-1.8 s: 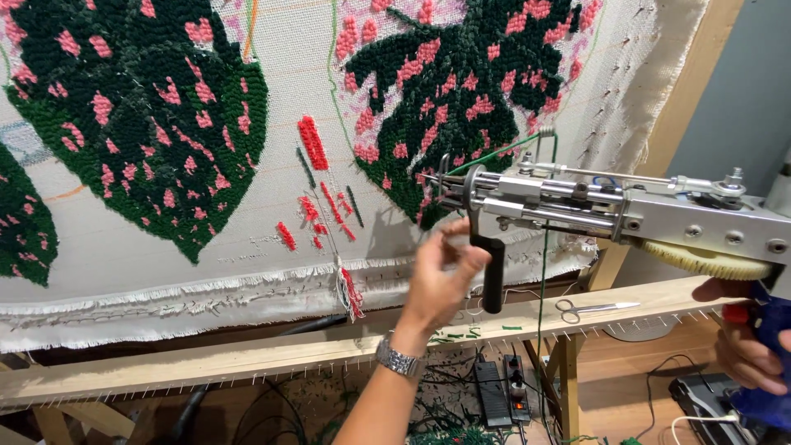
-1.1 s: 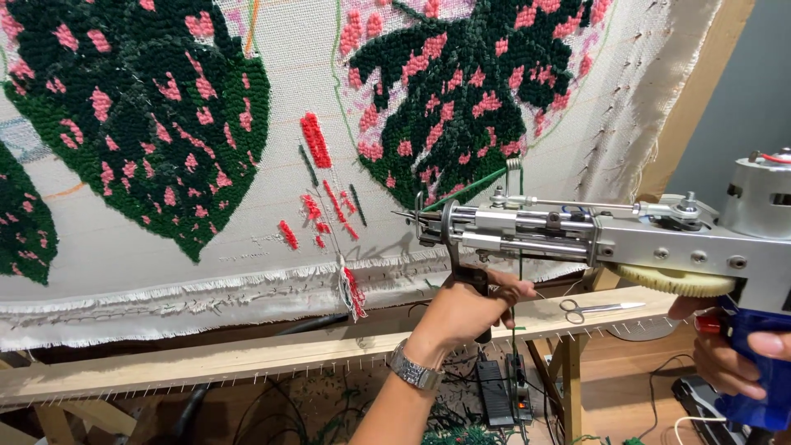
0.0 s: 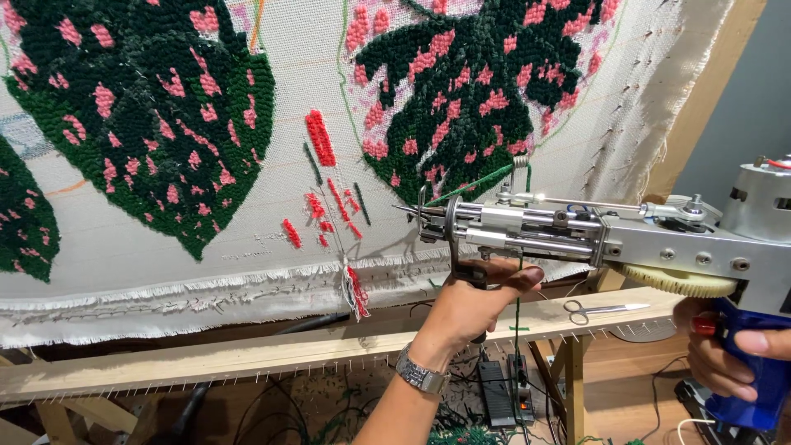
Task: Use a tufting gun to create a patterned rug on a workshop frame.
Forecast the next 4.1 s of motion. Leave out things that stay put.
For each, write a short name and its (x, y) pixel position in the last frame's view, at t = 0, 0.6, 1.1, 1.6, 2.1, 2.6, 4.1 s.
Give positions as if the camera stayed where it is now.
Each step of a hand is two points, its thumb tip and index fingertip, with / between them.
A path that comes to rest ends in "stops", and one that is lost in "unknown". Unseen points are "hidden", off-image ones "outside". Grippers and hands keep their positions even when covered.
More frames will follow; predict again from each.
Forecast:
silver and blue tufting gun: (667, 250) (669, 250) (666, 251) (676, 246) (659, 240) (647, 237) (622, 232)
left hand: (537, 274)/(535, 287) (525, 272)/(538, 271) (518, 270)/(537, 273) (521, 274)/(541, 277) (536, 274)/(549, 285) (528, 271)/(541, 279) (503, 233)/(508, 236)
right hand: (741, 332)/(694, 334) (738, 330)/(663, 310) (738, 340)/(705, 344) (756, 333)/(674, 315) (761, 344)/(682, 313) (746, 343)/(681, 313) (684, 335)/(647, 303)

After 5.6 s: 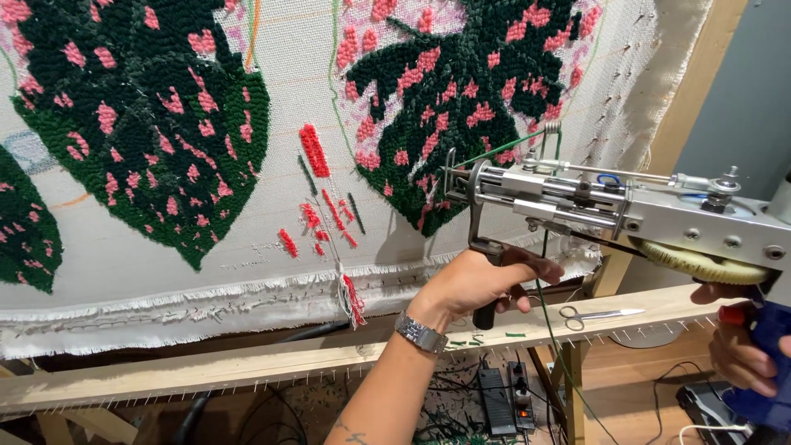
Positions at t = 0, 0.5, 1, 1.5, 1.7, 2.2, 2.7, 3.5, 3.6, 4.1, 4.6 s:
silver and blue tufting gun: (692, 229) (670, 235) (638, 238) (611, 236) (600, 233) (585, 237) (580, 235) (615, 237) (631, 239) (678, 233) (616, 240)
left hand: (533, 270)/(554, 273) (528, 277)/(547, 281) (527, 276)/(540, 282) (517, 267)/(530, 278) (506, 260)/(521, 273) (493, 246)/(506, 255) (490, 243)/(504, 251) (508, 257)/(501, 232) (521, 260)/(520, 253) (533, 280)/(556, 278) (522, 284)/(536, 290)
right hand: (763, 329)/(703, 325) (749, 315)/(677, 308) (747, 332)/(670, 312) (712, 333)/(654, 306) (698, 334)/(652, 303) (651, 335)/(626, 319) (648, 343)/(617, 312) (724, 352)/(660, 310) (739, 353)/(662, 312) (770, 332)/(746, 361) (727, 345)/(660, 308)

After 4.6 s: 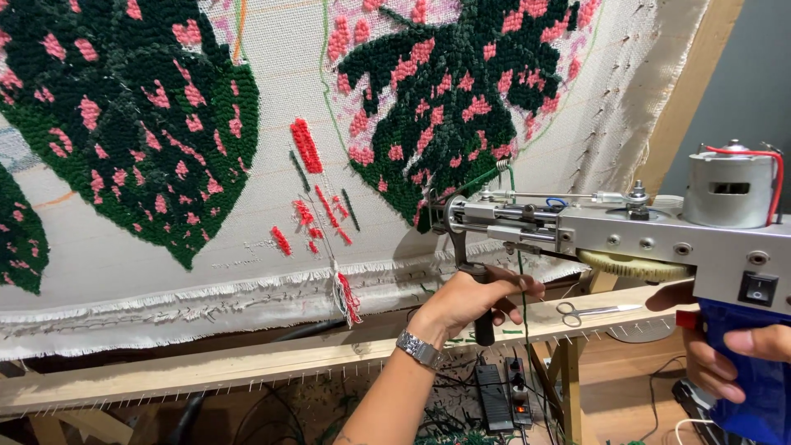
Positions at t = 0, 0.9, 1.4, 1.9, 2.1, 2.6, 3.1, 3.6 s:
silver and blue tufting gun: (617, 236) (612, 236) (609, 235) (596, 238) (596, 239) (587, 241) (595, 235) (595, 233)
left hand: (521, 281)/(535, 288) (525, 269)/(537, 283) (520, 269)/(535, 280) (510, 257)/(523, 272) (506, 254)/(519, 268) (497, 249)/(509, 258) (492, 241)/(499, 241) (489, 240)/(500, 240)
right hand: (730, 343)/(662, 305) (729, 351)/(664, 311) (728, 348)/(660, 311) (694, 355)/(646, 318) (682, 349)/(642, 319) (669, 355)/(629, 320) (672, 347)/(634, 318) (673, 345)/(631, 305)

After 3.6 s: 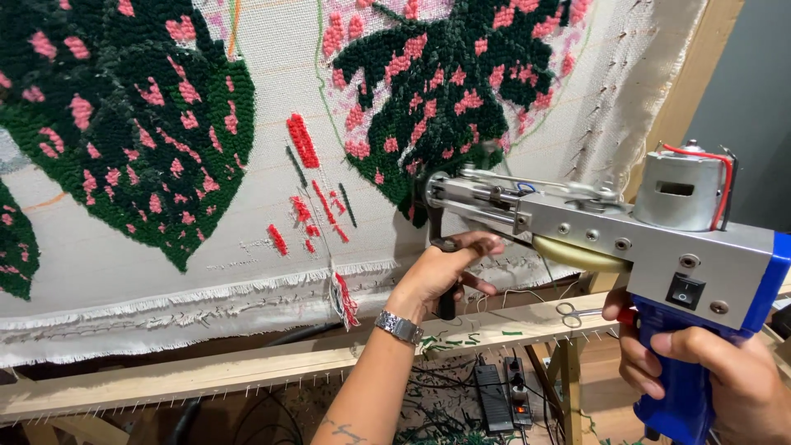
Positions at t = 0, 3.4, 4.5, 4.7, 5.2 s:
silver and blue tufting gun: (590, 230) hidden hidden (656, 234) (655, 244)
left hand: (484, 238)/(496, 237) (405, 205)/(401, 199) (417, 237)/(424, 242) (492, 260)/(487, 233) (508, 275)/(526, 274)

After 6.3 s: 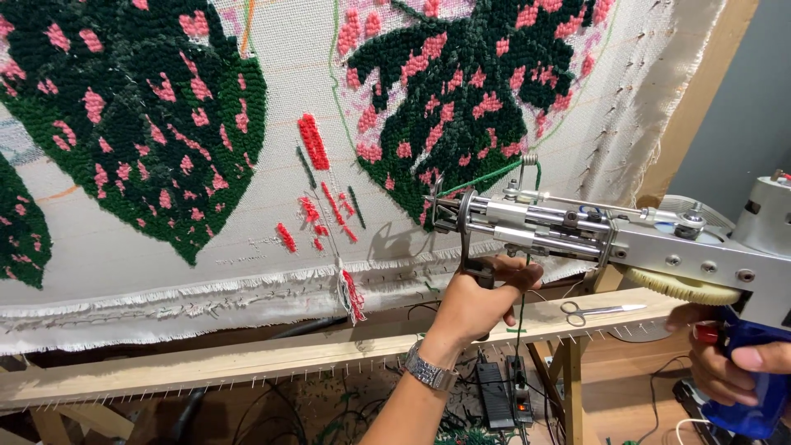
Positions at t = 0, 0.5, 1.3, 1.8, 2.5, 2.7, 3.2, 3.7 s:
silver and blue tufting gun: (672, 255) (672, 255) (676, 245) (639, 247) (619, 241) (613, 245) (591, 253) (597, 247)
left hand: (531, 273)/(538, 273) (530, 270)/(539, 273) (535, 283)/(544, 292) (527, 274)/(533, 290) (516, 257)/(519, 281) (509, 254)/(516, 270) (484, 246)/(488, 252) (479, 242)/(482, 249)
right hand: (743, 356)/(691, 333) (740, 350)/(671, 322) (749, 337)/(681, 314) (728, 360)/(674, 331) (707, 356)/(667, 335) (685, 357)/(654, 333) (625, 356)/(618, 338) (635, 358)/(609, 325)

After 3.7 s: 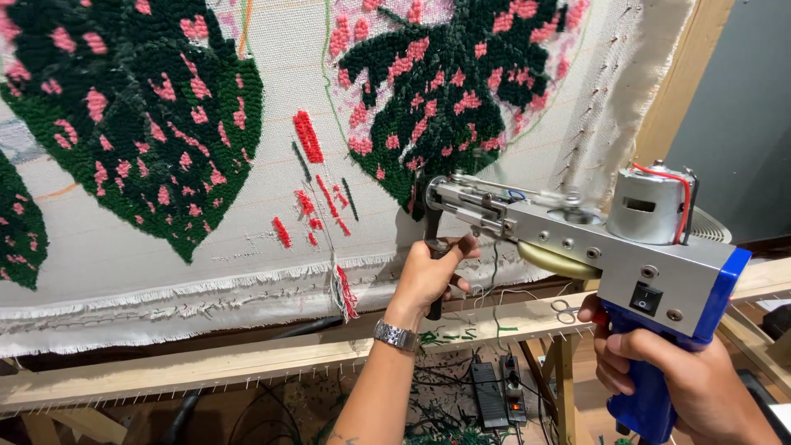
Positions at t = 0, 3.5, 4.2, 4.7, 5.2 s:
silver and blue tufting gun: (581, 241) (674, 222) (654, 238) (663, 234) (647, 237)
left hand: (471, 238)/(473, 246) (513, 257)/(512, 234) (516, 258)/(532, 257) (512, 282)/(528, 283) (512, 291)/(504, 301)

